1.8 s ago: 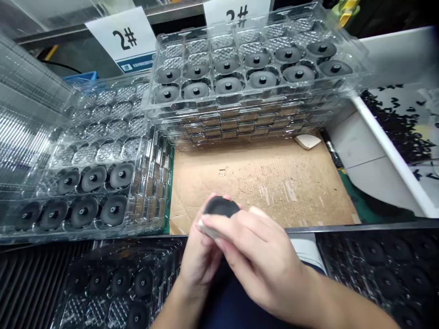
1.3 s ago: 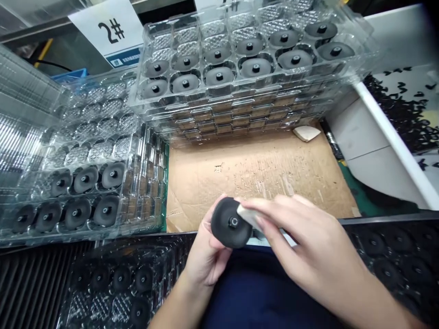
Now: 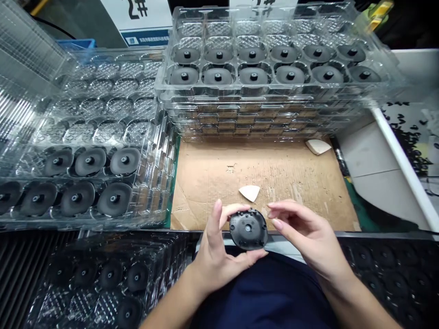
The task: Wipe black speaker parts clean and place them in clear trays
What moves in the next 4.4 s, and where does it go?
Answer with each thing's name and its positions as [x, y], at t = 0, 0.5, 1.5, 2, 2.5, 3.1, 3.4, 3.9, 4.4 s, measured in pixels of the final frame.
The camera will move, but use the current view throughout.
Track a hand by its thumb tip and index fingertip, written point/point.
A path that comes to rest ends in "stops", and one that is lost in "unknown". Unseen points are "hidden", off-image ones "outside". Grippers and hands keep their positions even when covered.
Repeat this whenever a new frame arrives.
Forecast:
black oval speaker part: [248, 229] [251, 254] [106, 132] outside outside [13, 163] [22, 161] stops
white triangular sponge: [250, 193] [250, 193] [250, 193] [250, 193] [250, 193] [250, 193] [250, 193] [248, 191] [242, 181]
black oval speaker part: hidden hidden hidden hidden outside outside [328, 260] [237, 212] [232, 214]
left hand: [261, 251]/[216, 202] [272, 295]/[234, 198] [80, 135]/[88, 141] outside [224, 215]/[243, 214] [236, 197]/[239, 194] [294, 271]/[277, 206] [222, 218]/[223, 199] [217, 219]/[220, 197]
right hand: [273, 221]/[266, 209] [269, 273]/[259, 260] [295, 196]/[286, 192] [295, 194]/[286, 190] [399, 123]/[378, 115] [417, 127]/[436, 71] [302, 296]/[296, 223] [251, 203]/[246, 188] [243, 181]/[239, 173]

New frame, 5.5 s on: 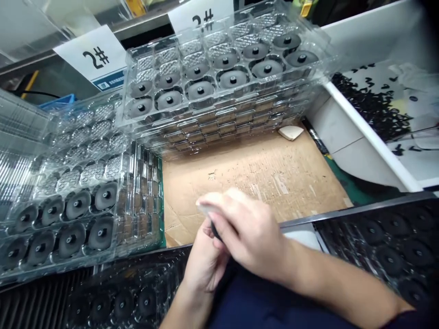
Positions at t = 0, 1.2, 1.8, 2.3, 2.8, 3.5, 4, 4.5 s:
white triangular sponge: [206, 208] [230, 191] [246, 206] [244, 180] [193, 235] [236, 245] [256, 197] [222, 232]
black oval speaker part: [216, 230] hidden [204, 225] [200, 234] [208, 229] [224, 219] [219, 208] [224, 211]
right hand: [226, 229]/[208, 223] [241, 203]/[225, 198] [247, 208]/[243, 196] [242, 179]/[238, 176] [214, 237]/[196, 228] [251, 236]/[230, 229] [256, 199]/[247, 194] [229, 229]/[210, 225]

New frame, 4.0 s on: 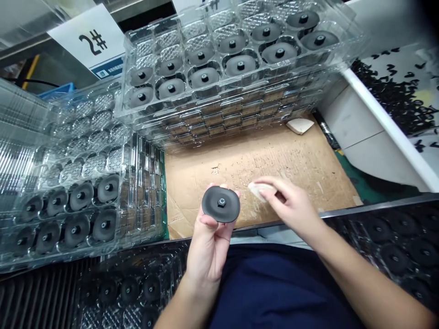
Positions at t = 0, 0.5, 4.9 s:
white triangular sponge: [259, 191] [222, 230] [195, 218]
left hand: [208, 208]/[206, 181] [226, 215]/[221, 193] unknown
right hand: [258, 193]/[250, 188] [231, 226]/[211, 222] [219, 224]/[199, 221]

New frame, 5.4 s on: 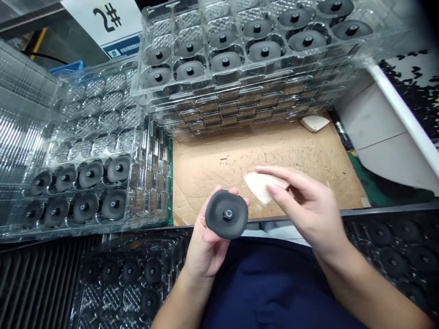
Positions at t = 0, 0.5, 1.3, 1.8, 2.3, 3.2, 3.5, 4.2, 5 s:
white triangular sponge: [263, 186] [212, 221] [251, 201] [200, 234] [247, 178] [214, 221] [227, 200] [238, 188] [236, 186]
black oval speaker part: [227, 215] [227, 203] [229, 219] [224, 206] [224, 214] [222, 202] [221, 205] [218, 213] [207, 185]
left hand: [221, 221]/[221, 193] [229, 217]/[230, 192] [212, 228]/[227, 192] [221, 209]/[238, 223] [220, 218]/[223, 189] [222, 220]/[224, 189] unknown
right hand: [257, 193]/[245, 181] [241, 223]/[217, 215] [257, 198]/[246, 196] [242, 223]/[213, 233] [256, 178]/[238, 178] [240, 219]/[218, 210] [255, 199]/[228, 205] [252, 193]/[242, 188] [263, 158]/[259, 174]

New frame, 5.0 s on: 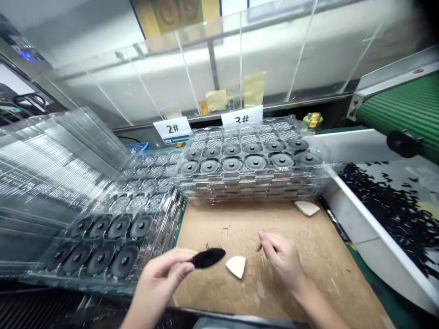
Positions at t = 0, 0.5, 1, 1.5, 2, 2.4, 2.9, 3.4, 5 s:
white triangular sponge: [236, 266] [236, 266] [236, 266] [236, 266] [236, 266] [236, 266] [236, 266] [236, 261] [247, 312]
black oval speaker part: [208, 258] [268, 128] [281, 130] [292, 132] stops
black oval speaker part: [403, 143] [403, 143] [403, 143] [388, 149] [290, 253] [245, 280] [207, 287] [192, 277] [241, 292]
left hand: [197, 264]/[203, 263] [270, 123]/[266, 126] [316, 115]/[317, 111] [404, 123]/[403, 136] [326, 291]/[285, 208] [264, 313]/[237, 241] [189, 303]/[199, 266] [174, 286]/[188, 262] [242, 305]/[243, 264]
right hand: [258, 241]/[257, 255] [258, 230]/[258, 232] [262, 223]/[266, 241] [260, 224]/[259, 220] [268, 226]/[266, 220] [256, 277]/[258, 310] [215, 291]/[209, 324] [233, 262]/[232, 254] [252, 307]/[238, 300]

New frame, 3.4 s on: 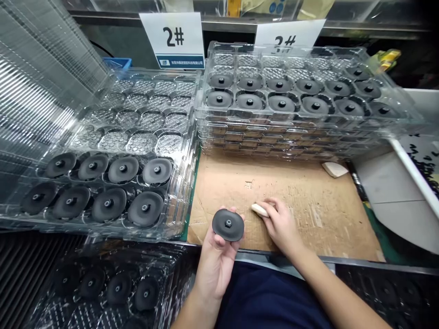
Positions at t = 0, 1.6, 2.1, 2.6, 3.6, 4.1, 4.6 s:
white triangular sponge: [260, 210] [337, 262] [325, 227] [295, 215] [267, 230] [297, 269] [328, 238]
black oval speaker part: [228, 225] [303, 241] [308, 261] [288, 247] [258, 225] [272, 239] [287, 246]
left hand: [220, 235]/[222, 211] [339, 258]/[306, 216] [337, 261]/[308, 230] unknown
right hand: [261, 211]/[255, 204] [348, 259]/[331, 254] [346, 240]/[316, 240] [323, 229]/[303, 221] [290, 237]/[273, 223] [299, 256]/[280, 249] [365, 251]/[328, 246]

